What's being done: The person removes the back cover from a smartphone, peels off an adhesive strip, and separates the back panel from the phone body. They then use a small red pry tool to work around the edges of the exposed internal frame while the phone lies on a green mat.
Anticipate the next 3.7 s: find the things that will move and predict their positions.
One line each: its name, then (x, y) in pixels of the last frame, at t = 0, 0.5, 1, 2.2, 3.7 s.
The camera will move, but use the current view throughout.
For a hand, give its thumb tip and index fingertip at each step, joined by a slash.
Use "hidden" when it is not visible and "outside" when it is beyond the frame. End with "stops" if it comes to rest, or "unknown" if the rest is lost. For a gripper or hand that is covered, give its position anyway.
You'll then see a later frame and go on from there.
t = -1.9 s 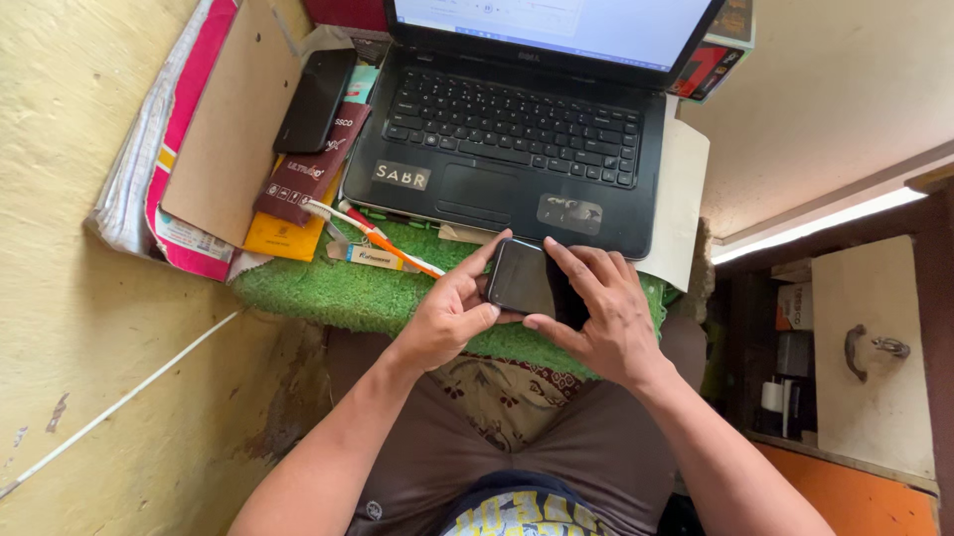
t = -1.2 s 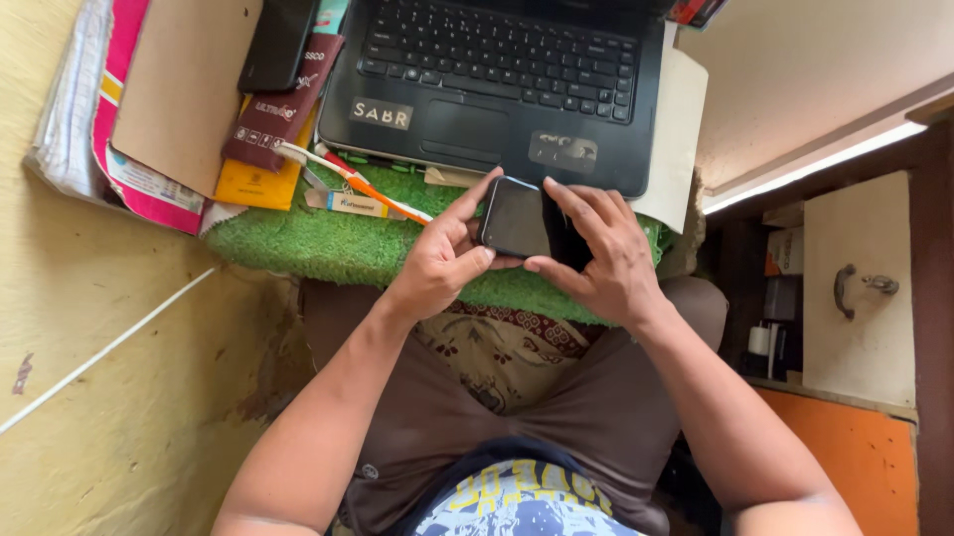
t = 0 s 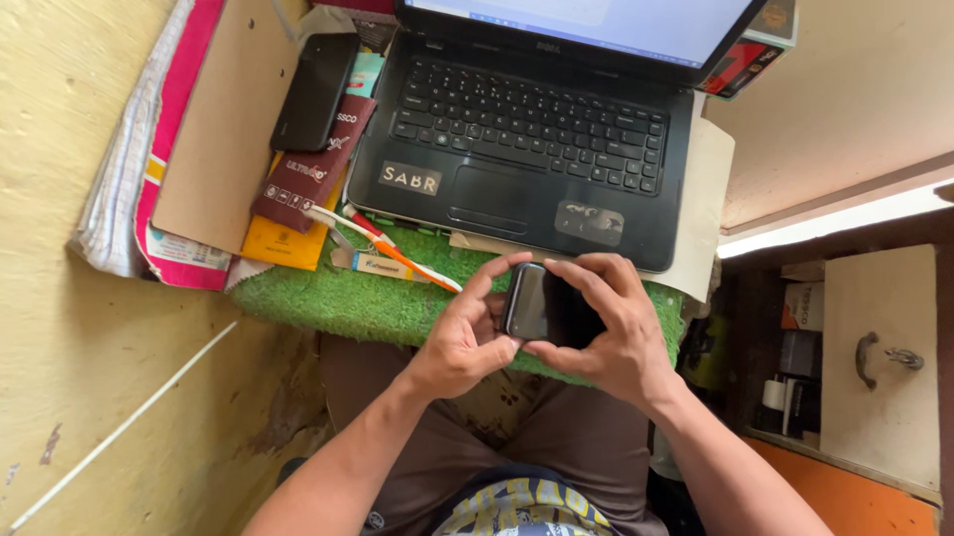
blue smartphone: (555, 307) (640, 273) (668, 249) (633, 265) (593, 285)
black phone case: (552, 311) (554, 304) (495, 259) (434, 175) (598, 192)
left hand: (513, 344)/(523, 255) (503, 340)/(507, 252) (431, 305)/(420, 217) (366, 170)/(362, 125) (584, 301)/(582, 279)
right hand: (536, 348)/(552, 262) (625, 326)/(627, 236) (747, 220)/(668, 184) (661, 238)/(624, 208) (613, 265)/(595, 241)

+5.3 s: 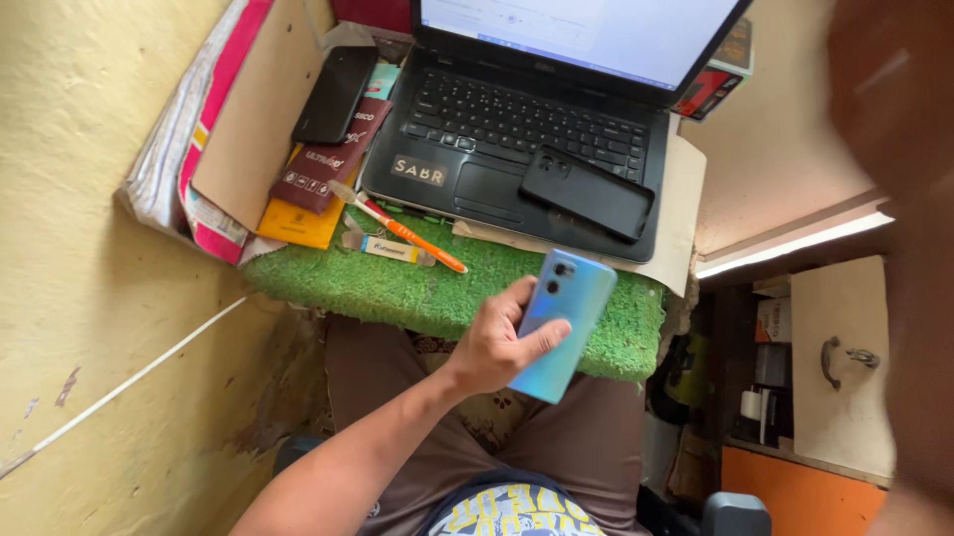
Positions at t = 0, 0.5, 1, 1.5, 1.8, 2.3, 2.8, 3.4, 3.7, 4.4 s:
blue smartphone: (562, 325) (555, 392) (552, 391) (540, 412) (523, 352) (535, 311) (536, 327) (533, 334) stops
small thin metal pry blade: hidden hidden hidden hidden hidden (584, 247) (561, 272) (563, 277) (566, 284) (568, 286)
left hand: (562, 329)/(563, 310) (542, 405)/(585, 359) (540, 404)/(584, 358) (524, 425)/(567, 390) (528, 349)/(549, 320) (549, 297)/(548, 265) (546, 321)/(534, 248) (546, 328)/(535, 259) (546, 331)/(539, 263) (547, 330)/(542, 264)

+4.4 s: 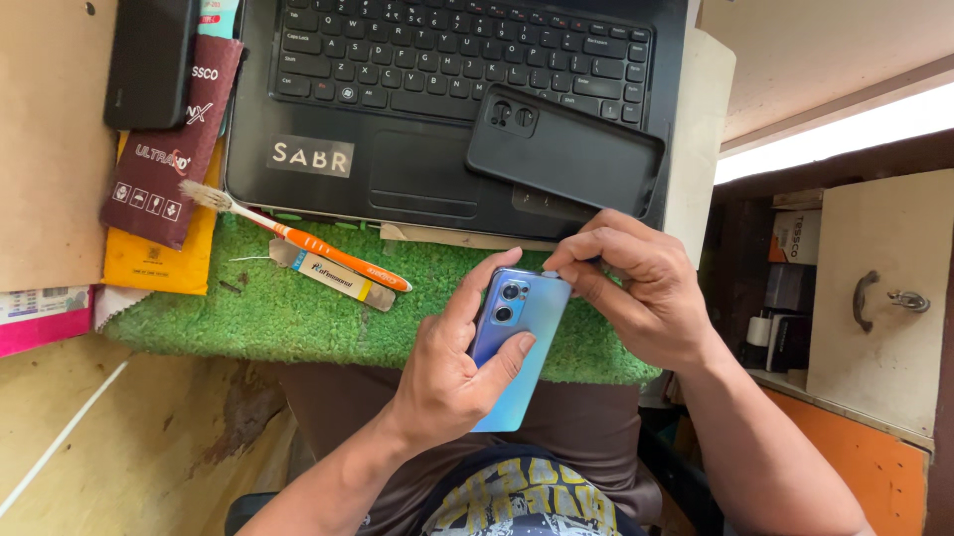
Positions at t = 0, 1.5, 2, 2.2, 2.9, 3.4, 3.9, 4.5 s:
blue smartphone: (516, 350) (505, 371) stops
small thin metal pry blade: (550, 274) (535, 286) stops
left hand: (528, 339)/(514, 251) (538, 326)/(510, 290) (536, 324)/(508, 289) (538, 325)/(508, 287) (540, 329)/(507, 285) (544, 332)/(508, 285) (544, 335)/(511, 287) (537, 323)/(513, 294)
right hand: (568, 268)/(557, 264) (557, 276)/(546, 270) (556, 278)/(546, 272) (558, 282)/(548, 276) (552, 282)/(542, 275) (552, 284)/(538, 276) (547, 289)/(533, 284) (555, 286)/(540, 279)

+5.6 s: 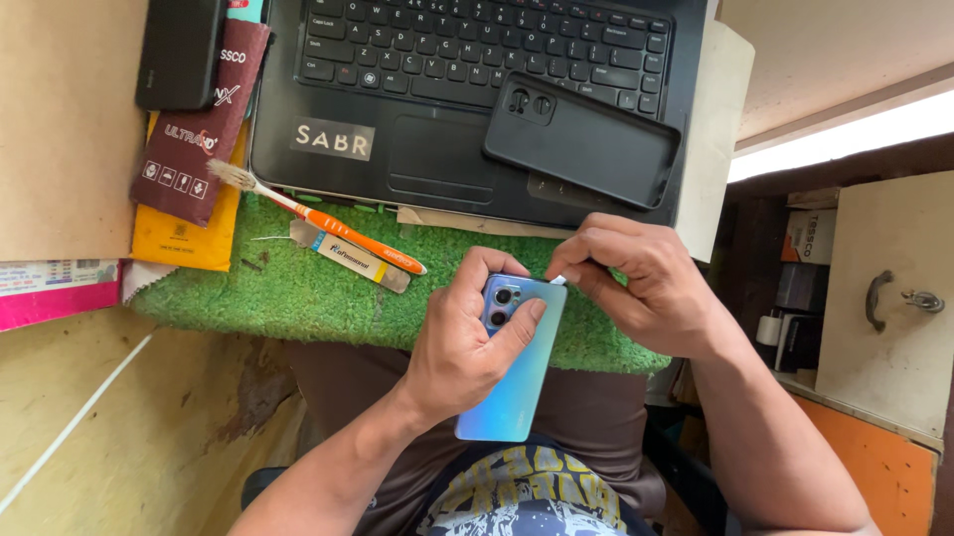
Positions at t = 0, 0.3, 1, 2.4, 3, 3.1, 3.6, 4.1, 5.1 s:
blue smartphone: (511, 357) (513, 346) (512, 322) (503, 318) (497, 311) (499, 310) (487, 300) (489, 286) (469, 261)
small thin metal pry blade: (559, 280) (555, 265) (561, 236) (555, 252) (549, 257) (550, 256) (539, 273) (539, 267) (529, 281)
left hand: (542, 305)/(520, 280) (535, 291)/(513, 267) (530, 259)/(510, 235) (526, 263)/(500, 221) (518, 258)/(490, 217) (517, 256)/(488, 215) (504, 246)/(471, 207) (507, 264)/(451, 196) (487, 238)/(433, 168)
right hand: (573, 270)/(560, 269) (566, 257)/(561, 255) (575, 229)/(565, 228) (577, 257)/(565, 243) (577, 256)/(564, 248) (576, 256)/(563, 249) (560, 271)/(549, 266) (559, 265)/(549, 258) (551, 277)/(537, 276)

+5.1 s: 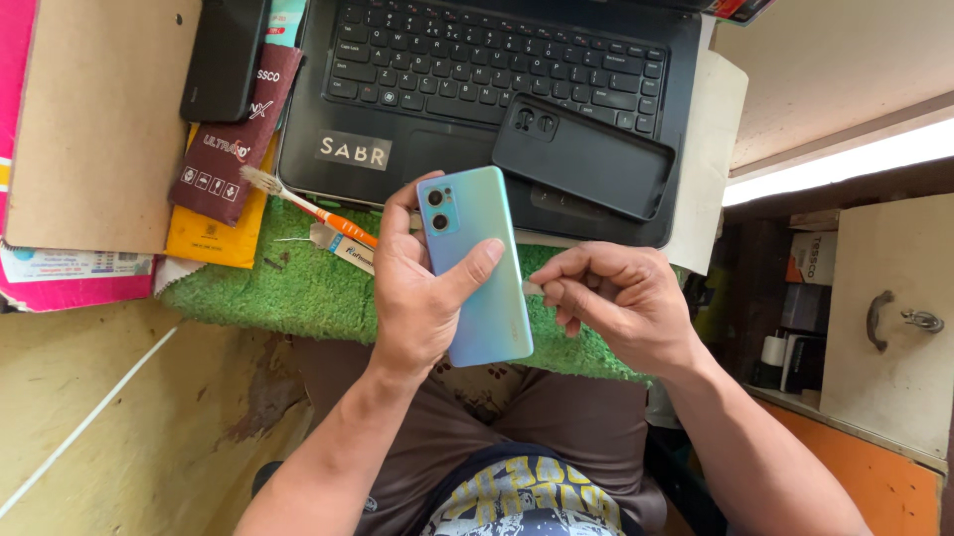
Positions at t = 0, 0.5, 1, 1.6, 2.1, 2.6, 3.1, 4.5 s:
blue smartphone: (475, 266) (462, 258) (449, 247) (432, 235) (435, 237) (450, 245) (533, 287) (524, 326)
small thin metal pry blade: (532, 289) (529, 305) (525, 317) (500, 320) (477, 339) (532, 282) (587, 226) (576, 262)
left hand: (493, 245)/(444, 180) (479, 235)/(423, 173) (465, 225)/(409, 166) (444, 217)/(371, 158) (447, 217)/(371, 166) (461, 226)/(390, 172) (490, 305)/(491, 252) (545, 313)/(522, 321)
right hand: (553, 285)/(540, 284) (549, 301)/(538, 301) (545, 309)/(531, 311) (519, 324)/(520, 269) (499, 345)/(518, 246) (541, 301)/(525, 304) (603, 255)/(600, 252) (600, 266)/(591, 253)

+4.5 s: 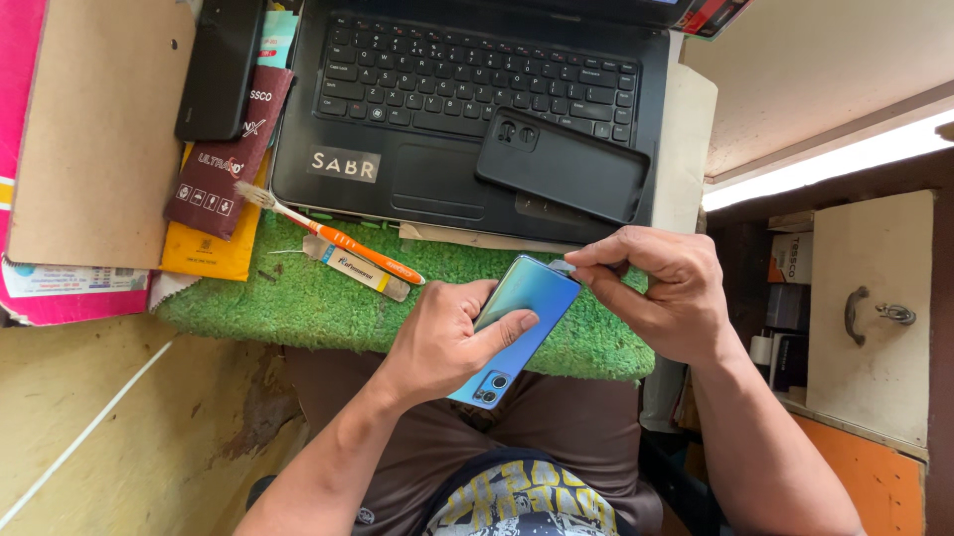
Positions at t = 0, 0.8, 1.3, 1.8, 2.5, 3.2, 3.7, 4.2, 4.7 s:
blue smartphone: (514, 331) (500, 326) (488, 315) (486, 309) (483, 302) (479, 296) (474, 288) (465, 279) (444, 257)
small thin metal pry blade: (562, 266) (565, 268) (550, 256) (542, 262) (534, 272) (531, 281) (526, 296) (525, 308) (525, 315)
left hand: (533, 317)/(512, 326) (521, 304)/(509, 319) (501, 283)/(510, 288) (496, 276)/(504, 284) (491, 268)/(497, 282) (485, 262)/(495, 272) (473, 254)/(485, 268) (460, 245)/(472, 262) (429, 222)/(445, 241)
right hand: (585, 270)/(576, 257) (572, 270)/(570, 260) (565, 264)/(557, 250) (560, 268)/(559, 260) (556, 271)/(541, 262) (559, 277)/(535, 272) (556, 287)/(530, 285) (555, 297)/(528, 299) (553, 305)/(527, 310)

